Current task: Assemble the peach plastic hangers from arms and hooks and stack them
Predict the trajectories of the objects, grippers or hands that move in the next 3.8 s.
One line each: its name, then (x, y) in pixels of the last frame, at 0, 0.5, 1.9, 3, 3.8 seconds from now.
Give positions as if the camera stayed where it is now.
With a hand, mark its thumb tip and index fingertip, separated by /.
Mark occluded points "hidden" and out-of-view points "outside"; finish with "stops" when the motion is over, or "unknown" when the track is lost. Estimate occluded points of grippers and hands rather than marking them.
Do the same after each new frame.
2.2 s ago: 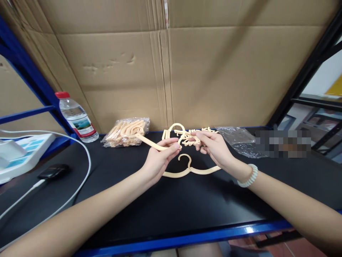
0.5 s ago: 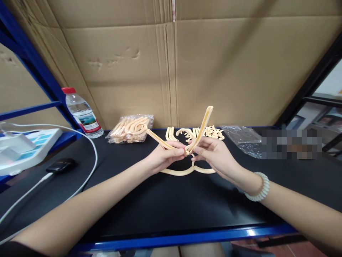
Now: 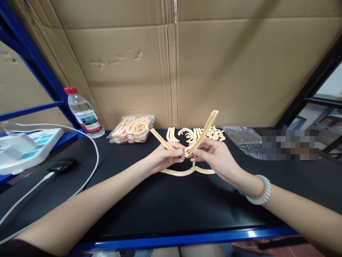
peach hanger arm with hook: (169, 146) (169, 148) (169, 150) (167, 143) (179, 175)
peach hanger arm: (205, 133) (205, 134) (209, 132) (205, 146) (212, 175)
left hand: (184, 153)/(186, 150) (183, 156)/(184, 152) (191, 152)/(191, 148) (183, 141)/(182, 140) (173, 177)/(172, 173)
right hand: (190, 151)/(189, 147) (190, 153)/(189, 148) (193, 148)/(193, 147) (212, 140)/(212, 138) (224, 174)/(222, 171)

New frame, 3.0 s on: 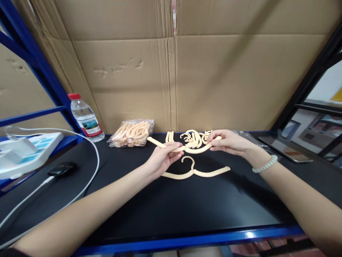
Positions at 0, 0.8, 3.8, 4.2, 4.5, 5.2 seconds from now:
peach hanger arm with hook: (167, 146) (178, 178) (174, 173) stops
peach hanger arm: (203, 149) (210, 178) (208, 171) stops
left hand: (182, 144)/(181, 144) (173, 179)/(172, 176) (158, 144)/(159, 149) (158, 144)/(159, 148) (158, 144)/(160, 144) (167, 147)/(173, 141)
right hand: (209, 144)/(209, 141) (222, 176)/(220, 174) unknown

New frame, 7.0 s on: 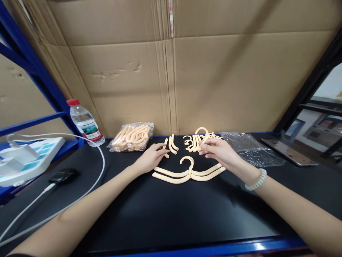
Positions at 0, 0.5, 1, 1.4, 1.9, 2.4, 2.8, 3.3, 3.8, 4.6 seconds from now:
peach hanger arm: (165, 147) (162, 147) (167, 144) (166, 148) (163, 151) (162, 154) (163, 157) (163, 160) (165, 158) (161, 151)
peach hanger hook: (203, 132) (202, 135) (203, 149) (203, 150) (200, 152) (202, 150) (199, 153) (199, 154) (203, 152) (207, 150)
left hand: (164, 153)/(169, 152) (162, 151)/(167, 154) (178, 160)/(181, 160) (178, 160)/(183, 165) (179, 165)/(186, 169) (180, 168)/(188, 172) (184, 172)/(188, 176) (185, 173)/(190, 174) (185, 174)/(192, 177) (182, 167)/(173, 159)
right hand: (199, 145)/(202, 147) (197, 149)/(199, 149) (192, 160)/(192, 159) (192, 160)/(192, 162) (191, 161)/(191, 165) (195, 160)/(196, 164) (192, 163)/(192, 167) (192, 162)/(193, 166) (191, 163)/(195, 168) (191, 163)/(193, 163)

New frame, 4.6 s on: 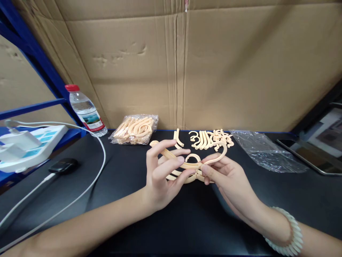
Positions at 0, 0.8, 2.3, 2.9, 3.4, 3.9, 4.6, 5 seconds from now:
peach hanger arm: (175, 158) (166, 161) (165, 157) (166, 160) (168, 161) (169, 161) (169, 164) (169, 166)
peach hanger hook: (221, 151) (206, 146) (188, 134) (190, 138) (207, 146) (208, 146) (210, 147) (193, 148)
peach hanger arm: (208, 140) (208, 140) (210, 138) (219, 144) (214, 145) (215, 148) (221, 151) (221, 152)
left hand: (190, 168)/(182, 162) (193, 161)/(178, 164) (189, 154)/(187, 150) (195, 162)/(187, 160) (197, 170)/(191, 167) (196, 169)/(191, 166) (198, 169)/(192, 168) (200, 171)/(191, 173)
right hand: (201, 165)/(203, 164) (208, 151)/(204, 146) (217, 139)/(209, 137) (205, 156)/(203, 152) (200, 165)/(197, 154) (200, 166)/(197, 158) (200, 169)/(199, 165) (202, 166)/(202, 163)

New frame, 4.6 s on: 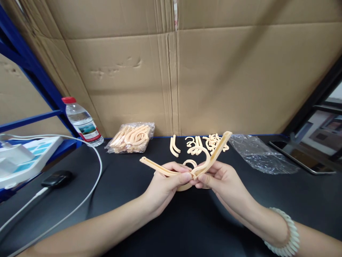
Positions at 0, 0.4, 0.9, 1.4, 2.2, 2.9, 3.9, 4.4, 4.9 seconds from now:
peach plastic hanger: (194, 178) (194, 178) (194, 178) (194, 178) (194, 178) (194, 178) (198, 171) (195, 170) (196, 169)
peach hanger arm with hook: (176, 188) (176, 188) (176, 188) (176, 188) (176, 188) (176, 188) (184, 178) stops
peach hanger arm: (214, 183) (214, 183) (214, 183) (214, 183) (214, 183) (214, 183) (209, 176) stops
peach hanger arm: (165, 171) (165, 174) (164, 170) (175, 163) (177, 193) (179, 189) (183, 181) stops
peach hanger hook: (203, 153) (187, 155) (188, 150) (204, 154) (192, 167) (193, 166) (193, 161) stops
peach hanger arm: (214, 156) (215, 157) (214, 157) (216, 169) (215, 190) (216, 188) (213, 182) (212, 181) (211, 179)
left hand: (193, 176)/(187, 175) (195, 177)/(187, 179) (191, 173)/(186, 171) (181, 166)/(178, 160) (170, 191)/(168, 190) (175, 191)/(182, 185) (180, 185)/(187, 177) stops
right hand: (194, 175)/(194, 171) (196, 172)/(197, 169) (200, 163)/(201, 160) (227, 163)/(228, 158) (227, 189)/(229, 182) (227, 183)/(216, 178) (207, 173)/(204, 172) (205, 169)/(196, 165) (206, 185)/(202, 174)

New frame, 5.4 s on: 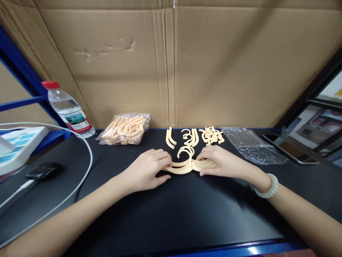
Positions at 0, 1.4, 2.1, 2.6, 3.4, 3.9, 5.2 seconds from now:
left hand: (169, 175)/(170, 170) (166, 171)/(174, 164) (161, 169)/(167, 162) (160, 167)/(166, 164) (159, 151)/(156, 153) (158, 148)/(150, 155) (176, 135)/(174, 129)
right hand: (198, 176)/(199, 165) (221, 165)/(213, 160) (226, 165)/(215, 159) (227, 166)/(216, 162) (224, 131)/(226, 134) (228, 127)/(232, 134) (182, 133)/(185, 130)

